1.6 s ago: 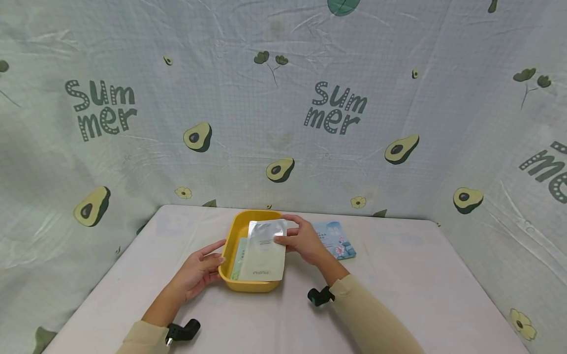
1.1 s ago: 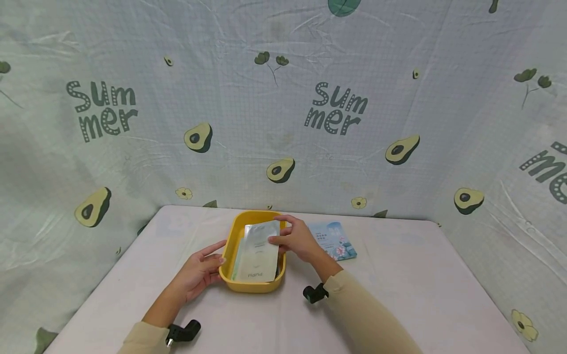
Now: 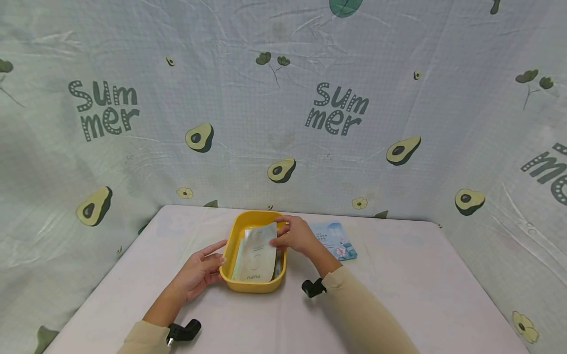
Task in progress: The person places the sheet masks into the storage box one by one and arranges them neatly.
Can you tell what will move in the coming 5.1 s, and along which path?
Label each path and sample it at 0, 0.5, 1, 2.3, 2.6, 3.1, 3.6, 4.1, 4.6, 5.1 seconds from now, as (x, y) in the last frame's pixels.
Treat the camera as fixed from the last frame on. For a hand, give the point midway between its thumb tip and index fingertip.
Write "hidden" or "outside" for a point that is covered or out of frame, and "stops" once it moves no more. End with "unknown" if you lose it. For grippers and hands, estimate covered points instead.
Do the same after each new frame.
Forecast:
right hand: (268, 232) (270, 232) (280, 232) (307, 229) (315, 227) (323, 222) (326, 222) (328, 224) stops

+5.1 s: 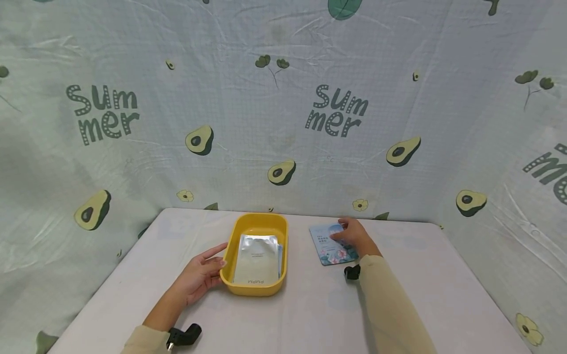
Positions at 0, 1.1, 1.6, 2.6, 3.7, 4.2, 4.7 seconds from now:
blue floral sheet mask packet: (333, 245) (333, 244) (332, 247) (329, 251) (326, 262) (322, 265) (313, 264)
right hand: (331, 229) (332, 229) (335, 232) (334, 235) (333, 244) (329, 245) (319, 243)

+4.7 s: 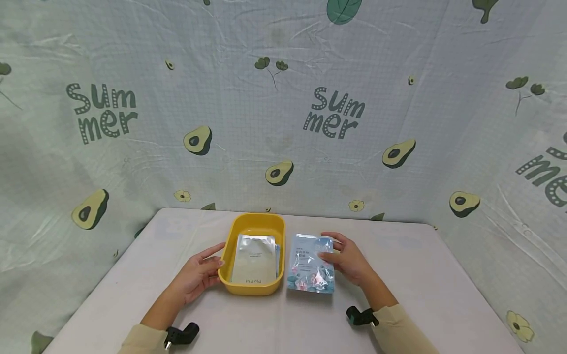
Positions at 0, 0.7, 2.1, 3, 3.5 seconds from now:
blue floral sheet mask packet: (311, 263) (289, 261) (263, 253) (259, 257) (258, 259)
right hand: (316, 243) (295, 241) (266, 231) (265, 236) (266, 237)

